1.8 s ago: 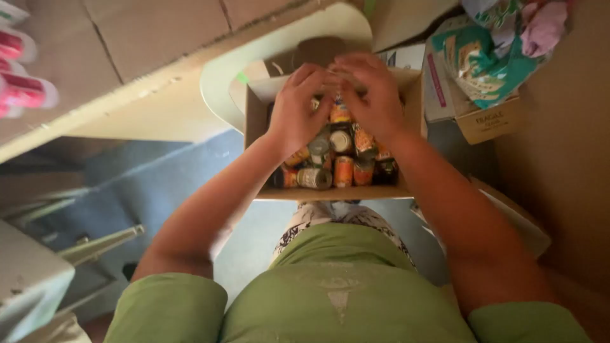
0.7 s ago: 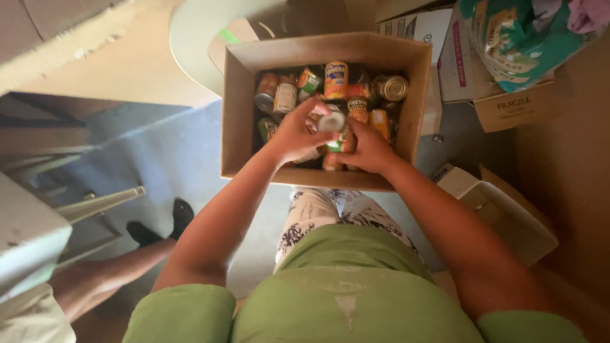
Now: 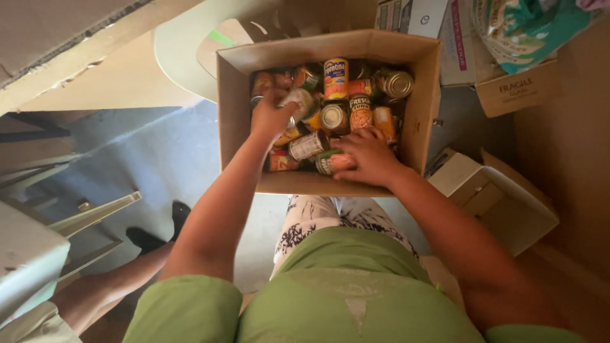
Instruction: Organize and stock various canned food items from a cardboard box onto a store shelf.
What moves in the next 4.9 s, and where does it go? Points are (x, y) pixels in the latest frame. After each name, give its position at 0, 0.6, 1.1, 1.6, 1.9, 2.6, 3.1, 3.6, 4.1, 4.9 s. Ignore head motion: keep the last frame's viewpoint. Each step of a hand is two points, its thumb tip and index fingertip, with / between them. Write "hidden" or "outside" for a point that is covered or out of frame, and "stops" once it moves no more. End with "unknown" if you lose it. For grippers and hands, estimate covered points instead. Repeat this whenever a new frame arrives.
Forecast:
white and green Young's Town can: (297, 103) (336, 124) (350, 98) outside outside outside outside hidden hidden hidden
white and green Young's Town can: (308, 146) (305, 142) (277, 125) outside outside outside hidden outside outside hidden
green and orange Fresca can: (335, 162) (321, 159) stops
left hand: (295, 107)/(281, 96) (306, 157)/(306, 121) (290, 129)/(270, 84) outside outside outside outside outside outside outside
right hand: (343, 173)/(334, 143) (331, 146)/(339, 119) (360, 112)/(369, 78) outside outside outside outside unknown

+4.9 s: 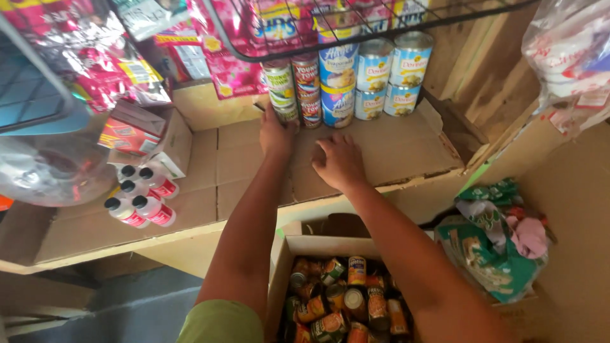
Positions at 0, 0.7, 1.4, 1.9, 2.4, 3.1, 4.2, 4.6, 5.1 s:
white and green Young's Town can: (278, 80) hidden hidden hidden hidden hidden (267, 94) stops
white and green Young's Town can: (287, 113) hidden hidden hidden hidden (277, 130) stops
yellow Argentina can: hidden hidden (321, 296) (316, 296) (366, 297) (388, 237) (391, 135) (358, 122) (357, 124)
yellow Argentina can: (356, 271) (356, 271) (356, 271) (356, 271) (345, 260) (351, 234) (352, 149) (350, 160) (350, 160)
left hand: (297, 121)/(273, 101) (308, 260)/(314, 247) (302, 307)/(307, 288) (316, 316)/(313, 288) (357, 272)/(335, 257) (356, 250)/(344, 215) (359, 169)/(336, 154) (354, 171)/(342, 150) (354, 171)/(342, 150)
right hand: (314, 159)/(318, 143) (326, 249)/(321, 241) (345, 323)/(338, 297) (342, 316)/(340, 292) (374, 293)/(360, 299) (390, 254)/(405, 231) (380, 155)/(389, 136) (350, 144)/(360, 118) (350, 153)/(357, 123)

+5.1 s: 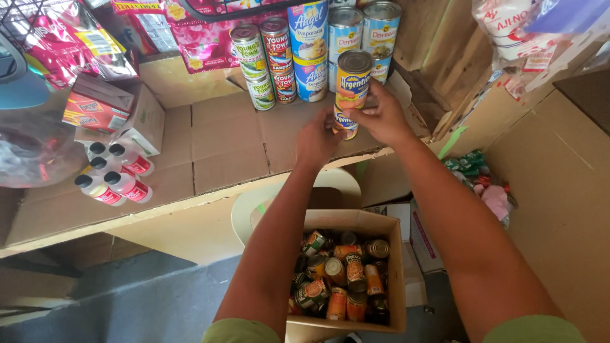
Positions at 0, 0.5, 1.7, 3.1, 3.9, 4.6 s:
yellow Argentina can: (353, 80) (352, 77) (413, 30) hidden hidden hidden
yellow Argentina can: (345, 122) (345, 119) (403, 70) hidden hidden hidden
yellow Argentina can: hidden hidden hidden (310, 258) (319, 255) (317, 232)
yellow Argentina can: (335, 270) (335, 270) (335, 270) (335, 270) (337, 264) (344, 238)
left hand: (349, 134)/(335, 111) (350, 131)/(337, 109) (401, 86)/(388, 65) (304, 304)/(302, 281) (321, 268)/(317, 244) (304, 218)/(326, 220)
right hand: (346, 114)/(353, 80) (344, 110)/(352, 74) (400, 102)/(420, 72) (335, 283)/(326, 267) (334, 269)/(337, 245) (360, 219)/(345, 213)

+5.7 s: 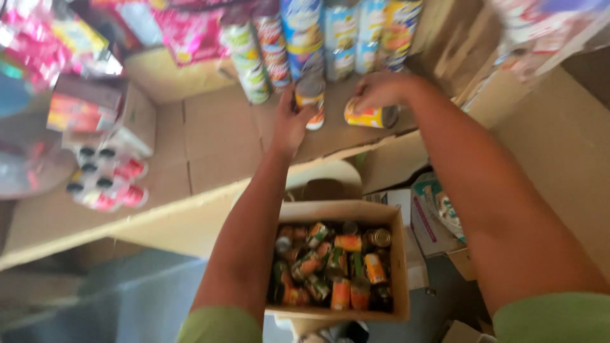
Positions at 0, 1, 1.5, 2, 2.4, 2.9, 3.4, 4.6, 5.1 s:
yellow Argentina can: (310, 103) (315, 96) (323, 98) (327, 99) (324, 107) (342, 94) (360, 63) hidden hidden
yellow Argentina can: (371, 114) (350, 95) (360, 95) (375, 49) (332, 57) (349, 43) (360, 14) hidden hidden
left hand: (315, 107)/(307, 82) (328, 110)/(317, 88) (334, 112)/(320, 91) (337, 114)/(322, 92) (336, 114)/(323, 88) (351, 101)/(336, 74) (359, 77)/(345, 57) (328, 237)/(329, 233) (300, 280)/(299, 260)
right hand: (358, 116)/(360, 105) (363, 91)/(359, 71) (359, 114)/(378, 69) (365, 69)/(381, 33) (330, 90)/(342, 40) (344, 78)/(358, 46) (368, 66)/(382, 36) (344, 214)/(340, 208) (338, 290)/(331, 256)

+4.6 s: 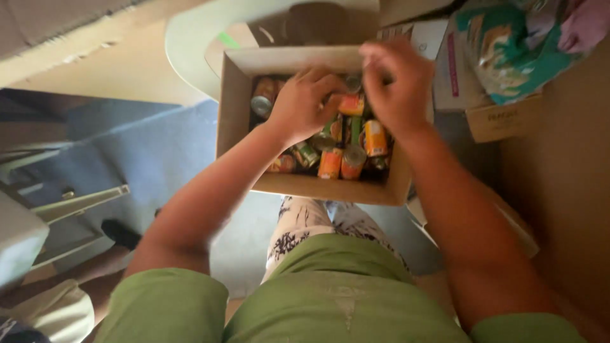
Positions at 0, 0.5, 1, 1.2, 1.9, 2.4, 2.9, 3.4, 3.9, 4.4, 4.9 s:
yellow Argentina can: (349, 104) (349, 104) (351, 84) (355, 87) (358, 92) (366, 112) (370, 132) outside outside outside hidden
yellow Argentina can: (330, 163) (330, 163) (330, 163) (330, 163) (344, 151) (343, 161) (344, 124) outside outside outside outside
left hand: (339, 97)/(341, 91) (298, 136)/(296, 114) (290, 109)/(292, 88) (290, 105)/(291, 85) (346, 166)/(351, 137) (347, 155)/(351, 140) (349, 165)/(352, 137) outside outside outside outside
right hand: (368, 61)/(364, 50) (341, 151)/(337, 112) (357, 112)/(351, 83) (369, 107)/(363, 88) (359, 115)/(371, 87) (373, 118)/(380, 100) (366, 109)/(360, 115) outside outside outside outside

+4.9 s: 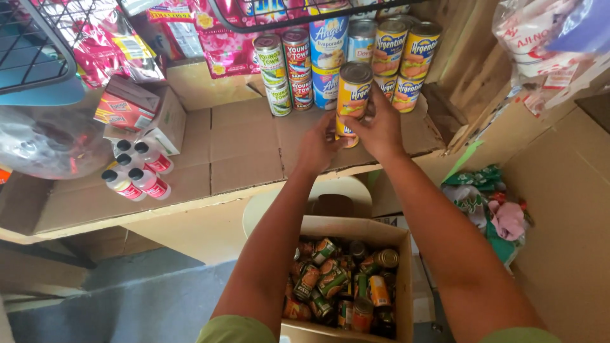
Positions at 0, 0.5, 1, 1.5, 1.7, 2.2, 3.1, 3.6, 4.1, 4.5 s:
yellow Argentina can: (354, 91) (351, 87) (351, 73) (347, 71) hidden hidden hidden hidden hidden hidden
yellow Argentina can: (347, 131) (345, 127) (348, 113) (349, 97) (350, 103) (351, 125) hidden hidden hidden hidden
yellow Argentina can: (362, 315) (362, 315) (362, 315) (362, 315) (362, 315) (362, 315) (353, 314) (360, 284) (371, 262) (366, 247)
yellow Argentina can: (378, 291) (378, 291) (378, 291) (378, 291) (378, 291) (378, 291) (378, 291) (361, 282) (344, 273) (329, 266)
left hand: (350, 138)/(338, 109) (347, 137)/(335, 107) (348, 121)/(335, 95) (349, 108)/(335, 81) (348, 114)/(330, 93) (341, 116)/(335, 118) (315, 281)/(314, 264) (344, 289)/(345, 284) (388, 291)/(380, 270) (325, 270)/(330, 257)
right hand: (342, 118)/(364, 75) (337, 115)/(350, 88) (343, 111)/(360, 82) (351, 121)/(362, 101) (352, 130)/(361, 111) (344, 145)/(354, 118) (346, 294)/(347, 282) (361, 287)/(363, 264) (371, 270)/(367, 242) (381, 241)/(371, 231)

